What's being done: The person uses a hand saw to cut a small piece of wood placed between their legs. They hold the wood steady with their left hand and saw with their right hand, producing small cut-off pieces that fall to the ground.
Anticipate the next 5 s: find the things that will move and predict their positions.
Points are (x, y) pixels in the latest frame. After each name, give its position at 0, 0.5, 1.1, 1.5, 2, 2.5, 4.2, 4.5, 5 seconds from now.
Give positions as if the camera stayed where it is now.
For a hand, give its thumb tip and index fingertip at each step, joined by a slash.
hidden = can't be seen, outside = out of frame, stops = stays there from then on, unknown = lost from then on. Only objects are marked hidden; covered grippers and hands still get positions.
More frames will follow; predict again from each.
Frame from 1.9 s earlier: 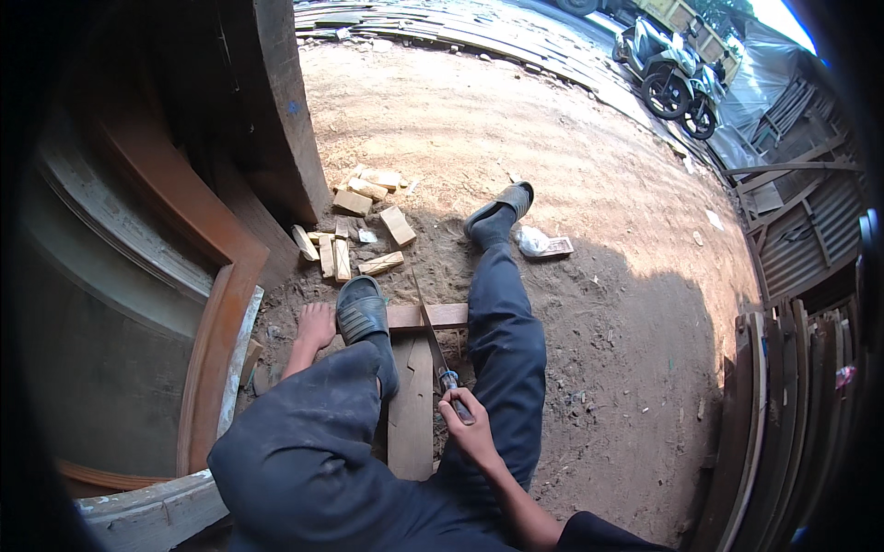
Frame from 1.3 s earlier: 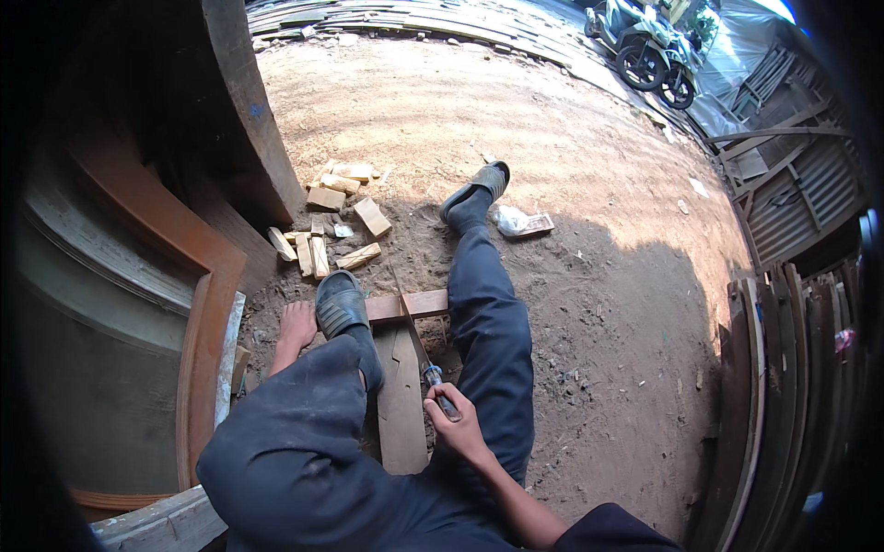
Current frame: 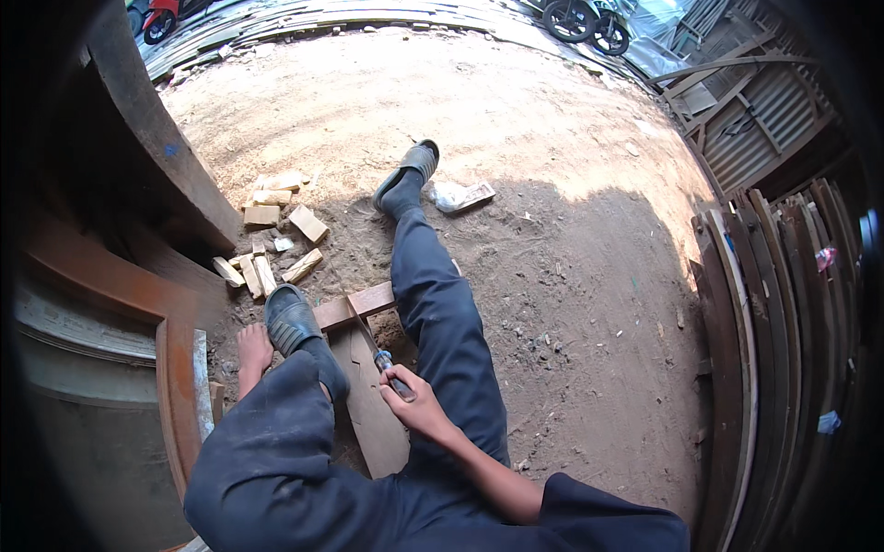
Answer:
hand saw: (374, 346) (370, 341) (380, 361) (372, 345) (373, 349) (385, 365) (361, 324) (375, 369) (378, 364)
right hand: (382, 388)/(383, 381) (382, 379)/(382, 375) (398, 401)/(396, 397) (387, 388)/(387, 384) (386, 393)/(386, 387) (401, 402)/(401, 400) (369, 362)/(374, 367) (384, 405)/(388, 405) (389, 396)/(392, 398)

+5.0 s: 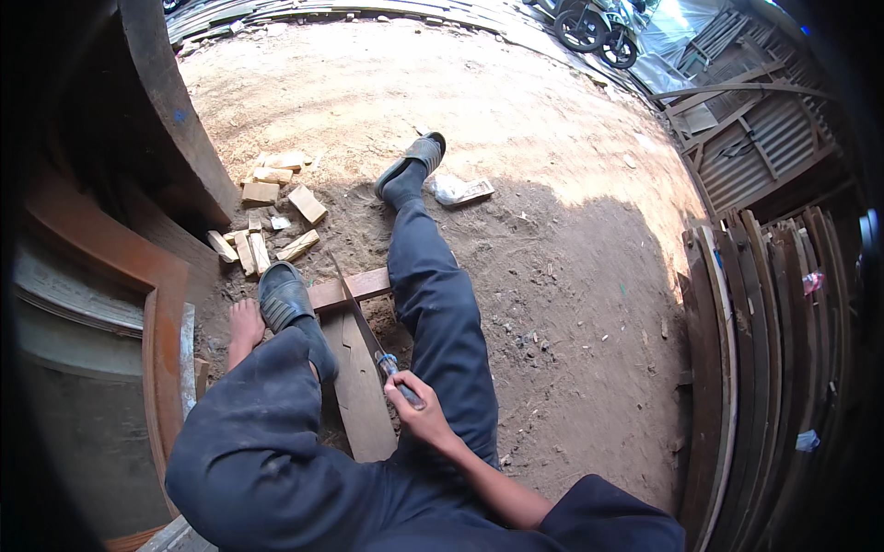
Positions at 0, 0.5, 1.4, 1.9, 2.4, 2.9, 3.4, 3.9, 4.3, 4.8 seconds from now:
hand saw: (376, 348) (372, 354) (381, 354) (381, 354) (379, 351) (390, 342) (372, 338) (369, 348) (357, 293) (340, 201)
right hand: (384, 380)/(387, 383) (374, 394)/(379, 392) (387, 392)/(390, 393) (393, 384)/(394, 386) (394, 383)/(395, 383) (400, 378)/(400, 378) (387, 372)/(388, 374) (381, 388)/(384, 387) (376, 318)/(373, 320) (366, 260)/(362, 253)

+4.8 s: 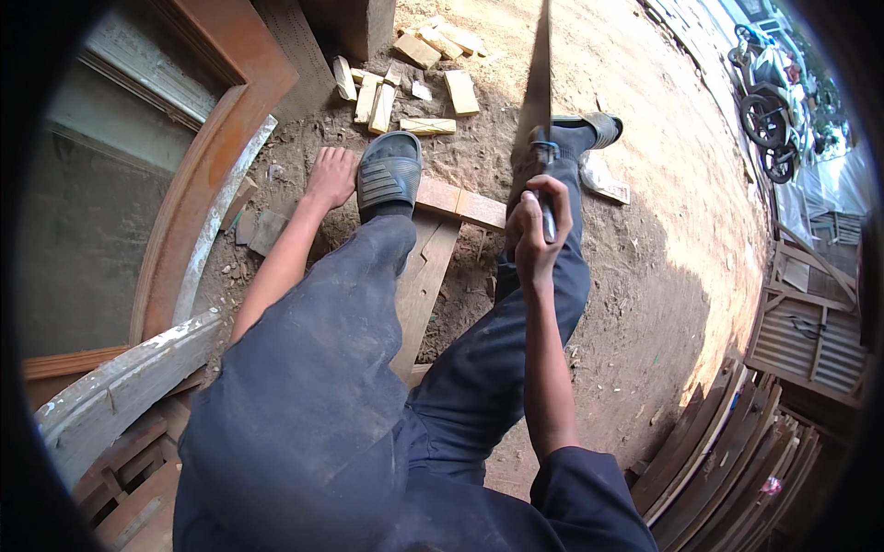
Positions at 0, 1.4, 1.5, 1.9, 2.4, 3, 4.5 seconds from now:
hand saw: (536, 124) (494, 178) (499, 178) (490, 167) (451, 108) (475, 75) (552, 40)
right hand: (521, 198)/(522, 189) (505, 227)/(506, 224) (505, 230)/(505, 227) (495, 209)/(493, 205) (463, 138)/(459, 133) (479, 113)/(474, 106) (566, 74)/(561, 63)

